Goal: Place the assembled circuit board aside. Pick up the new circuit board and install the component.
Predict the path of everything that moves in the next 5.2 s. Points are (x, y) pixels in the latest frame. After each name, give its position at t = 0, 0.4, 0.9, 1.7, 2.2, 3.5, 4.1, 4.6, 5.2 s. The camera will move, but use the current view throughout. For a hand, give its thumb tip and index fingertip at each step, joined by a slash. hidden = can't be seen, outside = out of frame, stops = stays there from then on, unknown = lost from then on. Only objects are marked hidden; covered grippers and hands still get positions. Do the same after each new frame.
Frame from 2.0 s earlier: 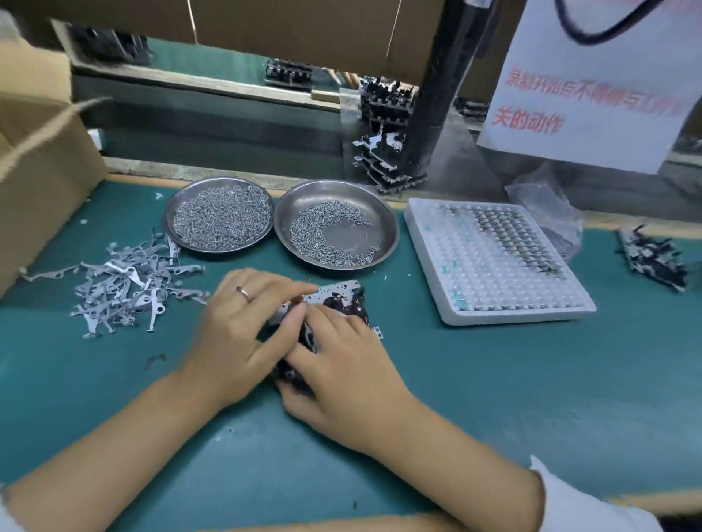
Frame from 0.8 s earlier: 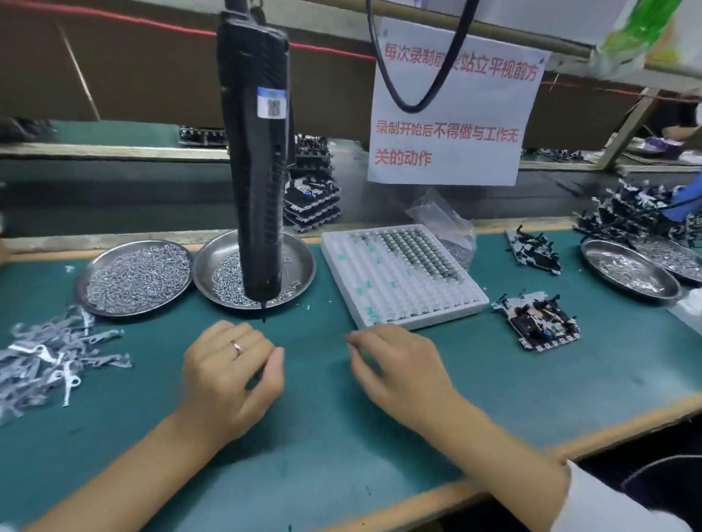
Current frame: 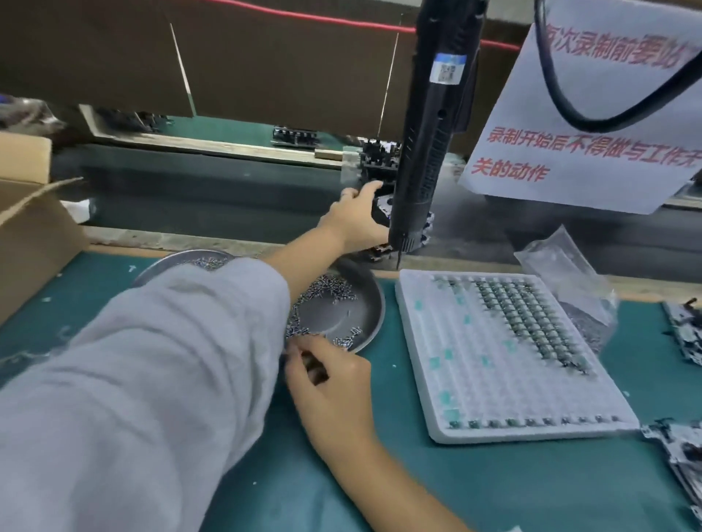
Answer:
black and silver mechanism board: (389, 211) (381, 224) (299, 176) (258, 484) (269, 444) (277, 441) (278, 439) (282, 430) (282, 433)
small gray metal lever: hidden hidden hidden hidden (141, 380) (283, 446) (282, 456) (285, 450) (281, 460)
left hand: (403, 233)/(380, 197) (377, 255)/(372, 236) (316, 196)/(288, 173) (171, 400)/(164, 371) (129, 385)/(138, 385) (264, 468)/(271, 463) (266, 484)/(270, 467) (286, 477)/(271, 467) (268, 478)/(271, 464)
right hand: (288, 349)/(279, 357) (289, 346)/(276, 351) (278, 358)/(272, 344) outside/(250, 399) (253, 501)/(264, 398) (303, 442)/(291, 438) (292, 464)/(292, 452) (301, 446)/(306, 454) (319, 405)/(319, 421)

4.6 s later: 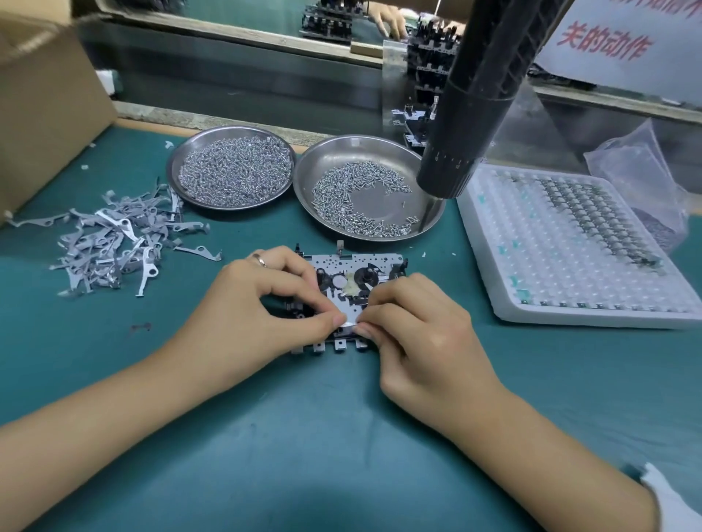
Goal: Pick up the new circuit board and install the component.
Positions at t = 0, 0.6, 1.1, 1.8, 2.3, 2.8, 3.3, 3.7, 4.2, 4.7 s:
left hand: (363, 329)/(348, 319) (349, 325)/(347, 317) (261, 191)/(271, 177) (238, 172)/(236, 174) (239, 173)/(234, 174) (242, 164)/(240, 167) (226, 151)/(227, 166) (274, 177)/(279, 172) (367, 238)/(362, 201) (372, 242)/(357, 201)
right hand: (367, 313)/(372, 321) (391, 271)/(386, 291) (390, 267)/(384, 288) (374, 275)/(374, 293) (380, 212)/(372, 192) (376, 211)/(367, 201) (367, 216)/(361, 202) (375, 194)/(380, 171) (386, 233)/(387, 197) (382, 237)/(378, 205)

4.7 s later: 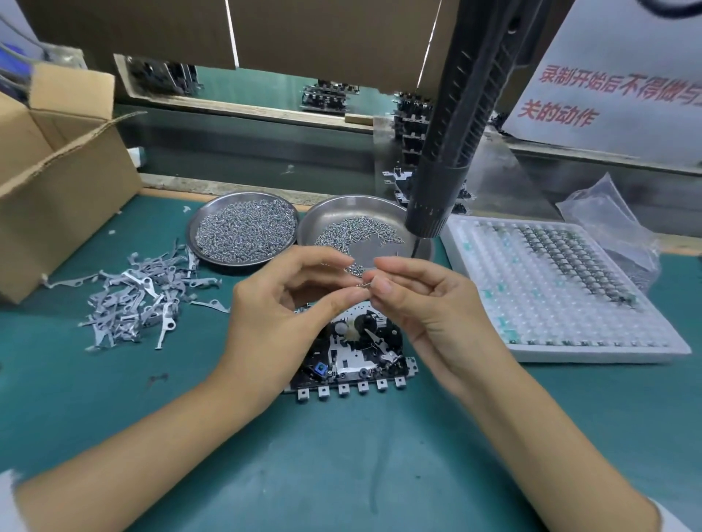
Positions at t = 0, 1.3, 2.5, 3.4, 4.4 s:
small metal and green head component: hidden (537, 243) (537, 236) (371, 296) (368, 312)
left hand: (368, 294)/(354, 259) (328, 266)/(330, 250) (336, 277)/(338, 261) (364, 299)/(371, 279) (374, 316)/(372, 278)
right hand: (376, 289)/(372, 262) (565, 254)/(538, 247) (568, 240)/(562, 244) (370, 309)/(367, 283) (372, 314)/(365, 301)

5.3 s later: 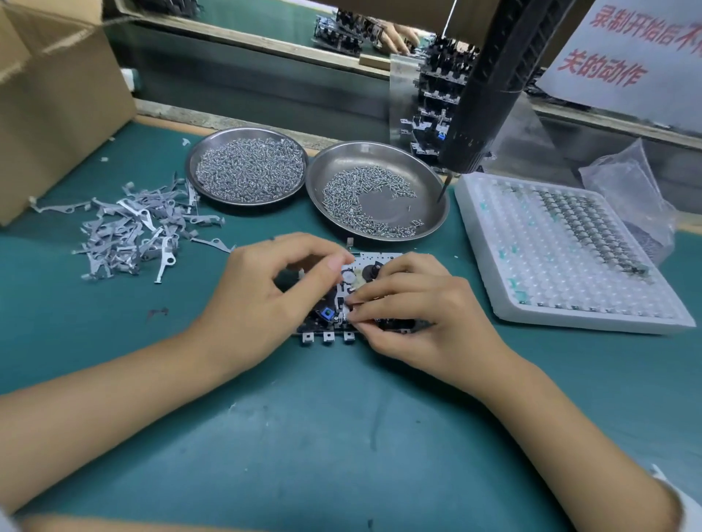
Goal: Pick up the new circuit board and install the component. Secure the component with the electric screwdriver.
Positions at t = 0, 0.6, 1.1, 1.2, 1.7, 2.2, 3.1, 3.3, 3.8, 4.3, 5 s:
black electric screwdriver: (499, 66) (499, 66) (499, 66) (499, 66) outside (504, 81) (479, 117) (480, 118) (493, 113) (499, 118) outside
small metal and green head component: (346, 308) (348, 313) (358, 317) (362, 316) (364, 312) (357, 312) (354, 315) (354, 315) (351, 315) (357, 314) (363, 310)
left hand: (344, 257)/(357, 260) (359, 326)/(368, 282) (363, 330)/(366, 309) (364, 329)/(368, 311) (360, 326)/(371, 307) (355, 326)/(362, 307) (359, 319)/(362, 306) (359, 322)/(361, 306) (359, 322)/(363, 307) (357, 322)/(369, 304) (365, 321)/(372, 301)
right hand: (354, 320)/(348, 313) (364, 323)/(355, 312) (414, 245)/(409, 212) (463, 188)/(513, 127) (479, 21)/outside (402, 146)/(446, 135) (387, 160)/(431, 146) (387, 158)/(432, 145) (398, 156)/(440, 150) (408, 159)/(448, 146) (410, 249)/(389, 238)

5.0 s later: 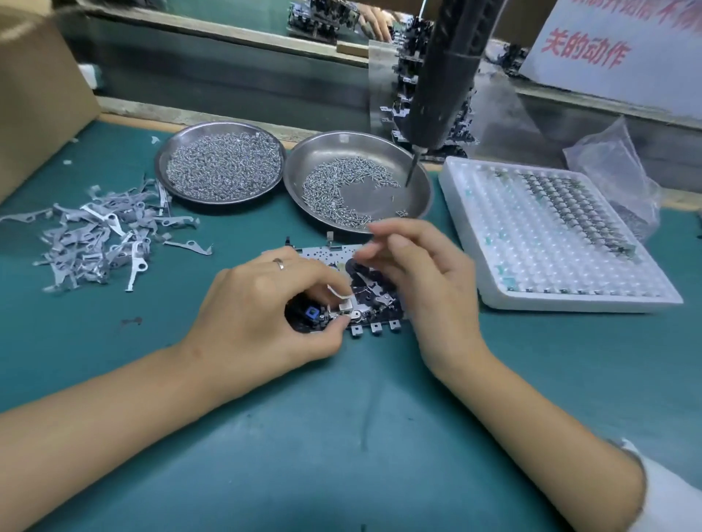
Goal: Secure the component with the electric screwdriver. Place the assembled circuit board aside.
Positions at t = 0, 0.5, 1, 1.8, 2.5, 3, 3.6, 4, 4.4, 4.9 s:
black and silver mechanism board: (342, 291) (348, 292) (348, 293) (347, 292) (356, 319) (692, 394) outside outside hidden hidden
black and silver mechanism board: (399, 121) (399, 121) (399, 121) (399, 121) (399, 121) (399, 121) (399, 121) (399, 121) (427, 136) (387, 176)
left hand: (349, 319)/(356, 297) (351, 318)/(316, 302) (351, 315)/(304, 298) (348, 318)/(317, 299) (295, 230)/(295, 241) (315, 252)/(305, 251) (320, 255)/(312, 256) (301, 193)/(309, 178) (426, 131)/(421, 123) unknown
right hand: (393, 241)/(371, 231) (371, 254)/(353, 247) (369, 257)/(350, 252) (375, 271)/(347, 276) (302, 374)/(302, 344) (625, 437)/(623, 412) (460, 343)/(448, 329) (339, 234)/(327, 223) (345, 225)/(331, 226) (346, 226)/(339, 228)

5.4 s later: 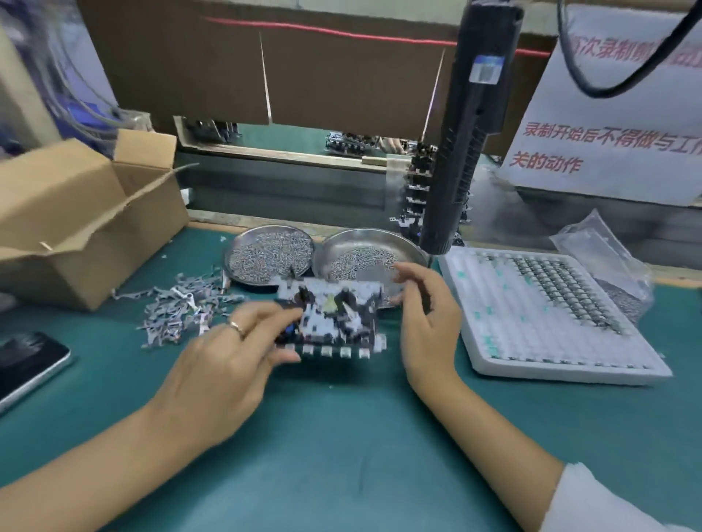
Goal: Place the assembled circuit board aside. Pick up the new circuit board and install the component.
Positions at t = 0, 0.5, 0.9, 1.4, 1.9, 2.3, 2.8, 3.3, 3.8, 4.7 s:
black and silver mechanism board: (331, 316) (324, 359) (331, 337) (338, 330) (333, 323) (331, 322) (331, 325) (332, 324) (336, 325) (335, 317)
small gray metal lever: hidden hidden (253, 309) (351, 348) (345, 348) (345, 348) (343, 350) stops
left hand: (290, 343)/(291, 312) (270, 319)/(261, 310) (262, 307)/(267, 294) (336, 333)/(347, 341) (339, 347)/(345, 332) (339, 347)/(342, 329) (340, 346)/(348, 328) (343, 349)/(348, 322) (284, 267)/(293, 255) (274, 265)/(273, 265)
right hand: (408, 283)/(391, 263) (329, 389)/(331, 346) (345, 349)/(342, 327) (359, 332)/(352, 325) (357, 338)/(353, 330) (362, 338)/(355, 330) (359, 341)/(349, 331) (360, 339)/(349, 331) (360, 338)/(351, 331) (364, 328)/(352, 322)

